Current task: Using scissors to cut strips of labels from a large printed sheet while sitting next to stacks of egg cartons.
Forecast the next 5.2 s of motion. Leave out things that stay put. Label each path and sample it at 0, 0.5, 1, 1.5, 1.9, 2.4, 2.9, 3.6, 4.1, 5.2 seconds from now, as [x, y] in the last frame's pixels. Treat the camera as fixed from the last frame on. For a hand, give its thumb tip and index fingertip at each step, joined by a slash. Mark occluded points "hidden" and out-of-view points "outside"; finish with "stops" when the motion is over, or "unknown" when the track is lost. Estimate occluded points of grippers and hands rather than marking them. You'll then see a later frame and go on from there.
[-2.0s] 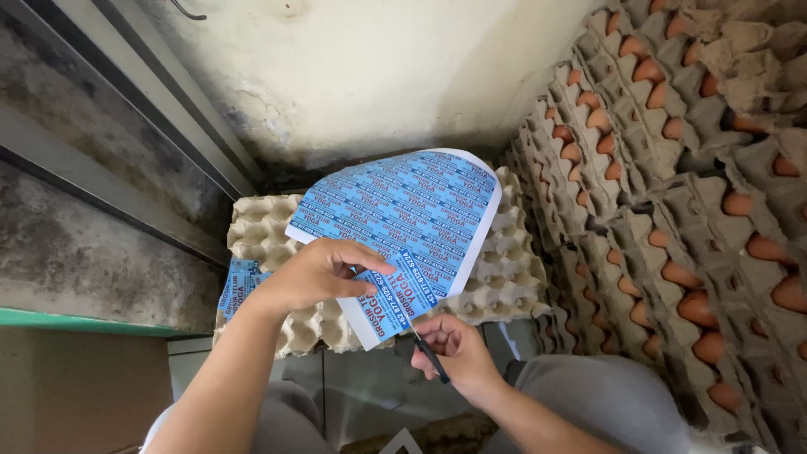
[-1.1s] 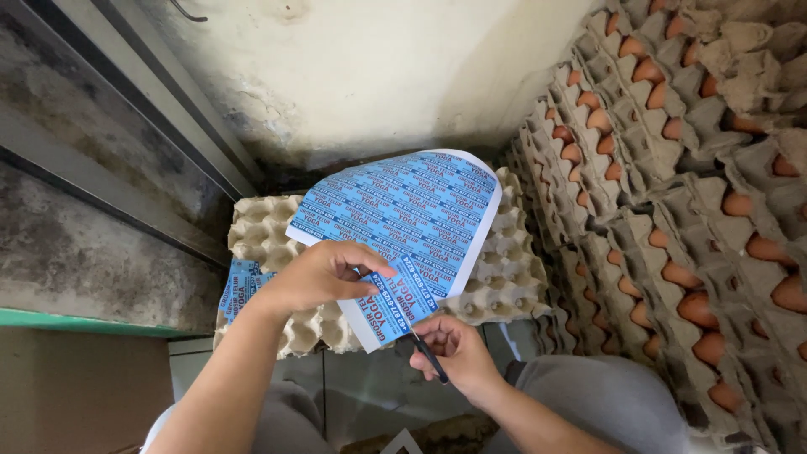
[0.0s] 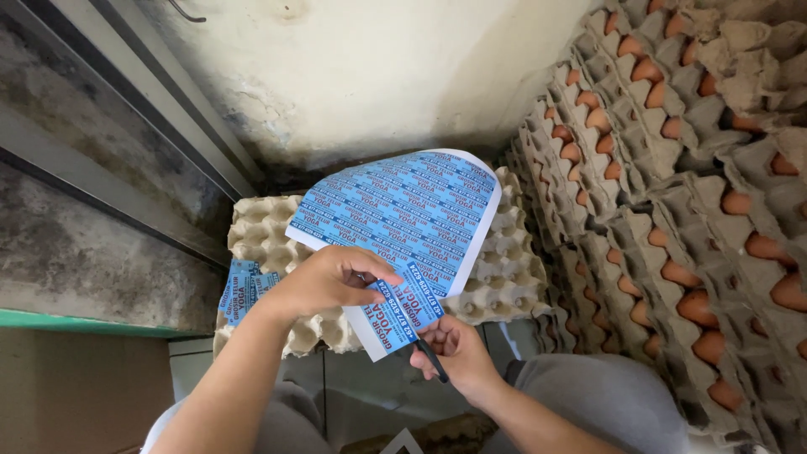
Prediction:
black-handled scissors: [424, 347] [423, 347] [424, 347] [425, 347] [420, 339] [426, 331] [429, 326] [478, 281] [484, 280] [432, 326]
blue label with white margin: [381, 324] [384, 328] [385, 331] [388, 333] [376, 326] [326, 313] [353, 301] [430, 279] [441, 264] [413, 246]
small blue label: [417, 296] [420, 302] [422, 303] [425, 306] [418, 294] [357, 294] [354, 295] [348, 299] stops
left hand: [382, 300]/[399, 283] [385, 305]/[402, 289] [387, 306]/[403, 290] [390, 310]/[407, 294] [377, 301]/[399, 281] [329, 296]/[345, 282] [359, 277]/[373, 258] [405, 284]/[403, 228] [425, 292]/[428, 269] [403, 280]/[405, 255]
right hand: [410, 356]/[418, 338] [411, 355]/[427, 345] [411, 357]/[427, 345] [412, 353]/[422, 340] [412, 350]/[419, 336] [414, 341]/[422, 323] [417, 335]/[425, 313] [457, 291]/[464, 271] [458, 284]/[477, 262] [428, 345]/[420, 308]

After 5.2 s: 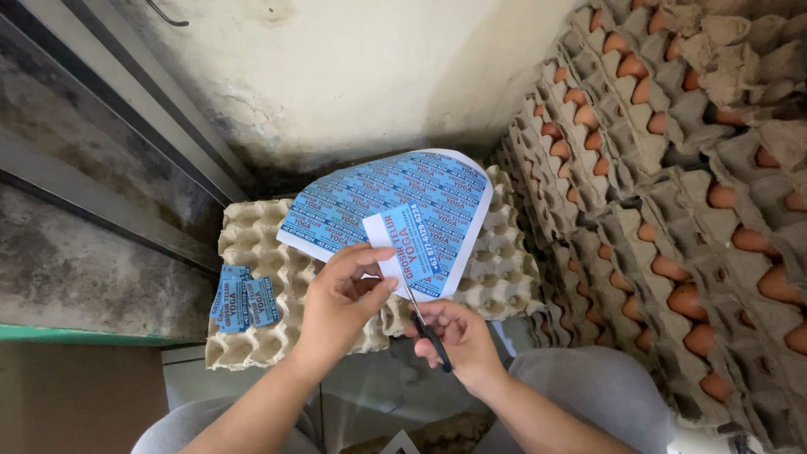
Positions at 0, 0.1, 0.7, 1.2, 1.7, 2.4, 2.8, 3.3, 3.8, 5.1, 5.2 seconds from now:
black-handled scissors: [422, 327] [424, 327] [425, 327] [426, 327] [426, 326] [426, 326] [418, 337] [419, 338] [419, 342] stops
blue label with white margin: [401, 246] [403, 247] [403, 249] [403, 248] [402, 248] [399, 249] [379, 269] [378, 272] [383, 279] [389, 287] [390, 289]
left hand: [392, 281]/[392, 256] [394, 282]/[395, 256] [394, 284]/[395, 258] [395, 285]/[395, 257] [394, 284]/[395, 258] [394, 285]/[386, 256] [357, 269]/[369, 248] [357, 270]/[373, 246] [361, 278]/[376, 252] [365, 285]/[381, 261] [368, 288]/[383, 261]
right hand: [419, 345]/[411, 308] [420, 344]/[413, 308] [421, 346]/[413, 309] [422, 344]/[413, 307] [423, 345]/[415, 310] [420, 344]/[419, 314] [409, 354]/[411, 325] [411, 356]/[412, 329] [408, 360]/[412, 333] stops

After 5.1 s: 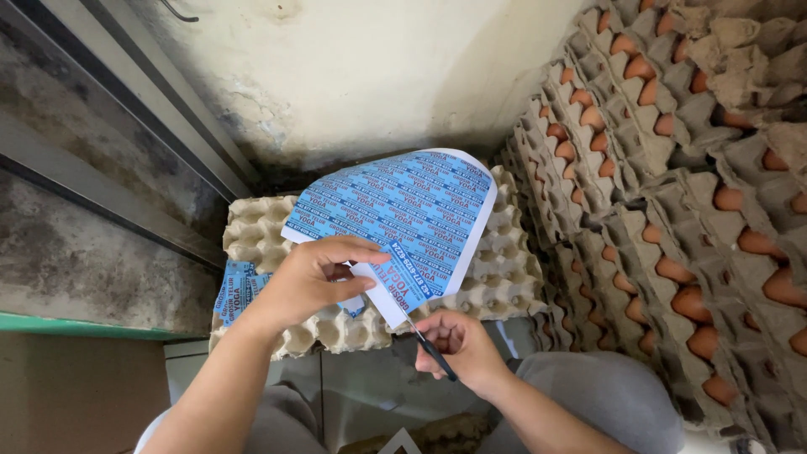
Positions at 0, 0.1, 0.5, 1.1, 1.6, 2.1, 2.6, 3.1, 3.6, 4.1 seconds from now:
blue label with white margin: [395, 285] [396, 286] [398, 288] [398, 288] [403, 294] [404, 295] [410, 298] [414, 301] [419, 304] [423, 308]
left hand: [371, 282]/[387, 258] [374, 286]/[390, 259] [376, 286]/[394, 262] [375, 286]/[391, 262] [383, 293]/[400, 273] [383, 294]/[399, 272] [388, 302]/[405, 279] [390, 305]/[407, 282] [394, 308]/[411, 285] [398, 315]/[417, 291]

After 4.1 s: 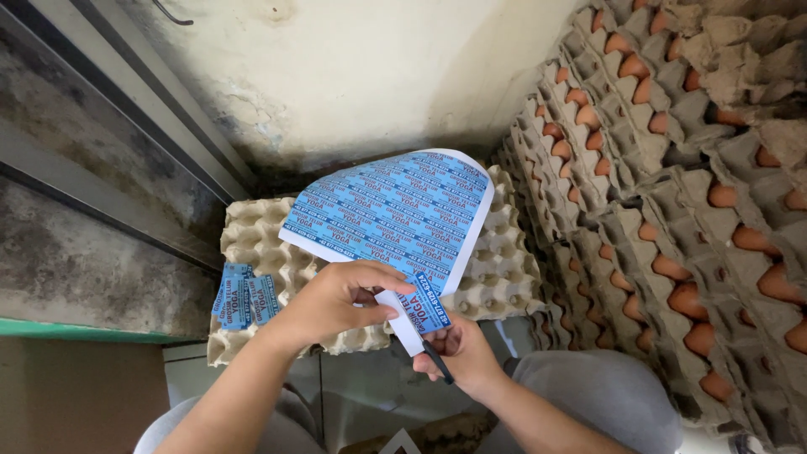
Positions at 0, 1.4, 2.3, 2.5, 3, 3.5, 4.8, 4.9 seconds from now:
black-handled scissors: [427, 348] [433, 322] [444, 310] [423, 315] [475, 258] [480, 291] [485, 286] [485, 286]
blue label with white margin: [420, 308] [365, 268] [330, 285] [310, 294] [291, 270] hidden [355, 267] [371, 258]
small blue label: hidden [333, 301] [333, 301] [333, 301] [333, 301] [333, 301] [303, 275] [324, 272]
left hand: [395, 315]/[414, 291] [348, 279]/[363, 254] [325, 277]/[330, 265] [310, 285]/[317, 267] [286, 280]/[289, 264] [293, 276]/[293, 267] [316, 250]/[308, 244] [327, 245]/[322, 242]
right hand: [416, 359]/[414, 330] [434, 343]/[433, 311] [447, 332]/[445, 303] [423, 336]/[419, 304] [466, 268]/[480, 260] [473, 294]/[480, 285] [350, 282]/[366, 284] [368, 273]/[378, 275]

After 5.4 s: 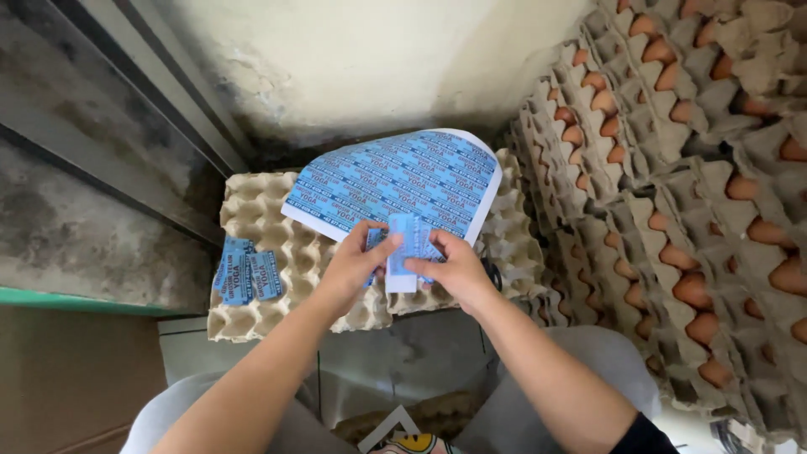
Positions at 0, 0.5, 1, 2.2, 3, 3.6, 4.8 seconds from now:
blue label with white margin: [403, 248] [388, 232] [372, 240] [376, 248] [363, 252] [383, 250] [396, 284]
small blue label: [375, 246] [370, 256] [367, 249] [366, 259] [354, 259] [376, 260] [386, 290]
left hand: [400, 238]/[390, 233] [367, 228]/[371, 234] [368, 226]/[382, 213] [381, 234]/[389, 226] [364, 217]/[375, 218] [378, 235]/[393, 219] [403, 287]/[406, 266]
right hand: [404, 263]/[414, 244] [413, 266]/[422, 252] [427, 241]/[439, 236] [433, 278]/[444, 275] [419, 265]/[440, 270] [406, 271]/[410, 273] [402, 291]/[387, 247]

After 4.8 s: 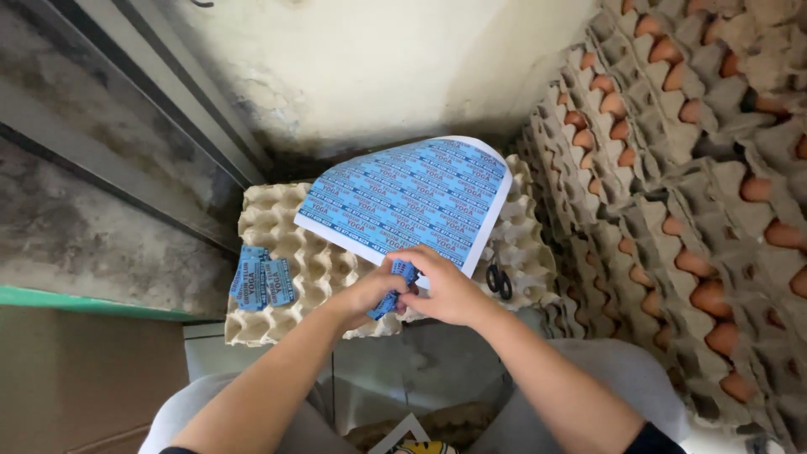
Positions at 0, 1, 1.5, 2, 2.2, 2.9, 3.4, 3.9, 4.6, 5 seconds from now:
black-handled scissors: [497, 276] [497, 276] [497, 276] [497, 276] [496, 277] [495, 279] [545, 235] [569, 212] [561, 214] [589, 202]
large blue printed label sheet: [410, 202] [410, 202] [410, 202] [410, 202] [410, 202] [417, 206] [422, 189] [425, 211] [452, 246] [463, 225]
blue label with white margin: [392, 290] [278, 251] [266, 273] [269, 272] [272, 267] [282, 280] stops
small blue label: [388, 296] [279, 255] [272, 279] [275, 277] [278, 272] hidden hidden hidden hidden hidden
left hand: [406, 294]/[409, 273] [271, 261]/[271, 251] [261, 292]/[260, 290] [272, 282]/[272, 285] [269, 267]/[260, 266] [365, 240]/[359, 250] [355, 203]/[348, 198] [416, 251]/[411, 234] [404, 323]/[395, 306] [382, 282]/[363, 282]
right hand: [404, 298]/[389, 254] [396, 277]/[402, 232] [411, 277]/[407, 247] [412, 285]/[411, 261] [424, 278]/[423, 256] [486, 279]/[504, 271] [534, 248]/[540, 225] [553, 195]/[540, 207] [554, 238]/[565, 209] [568, 220]/[583, 184]

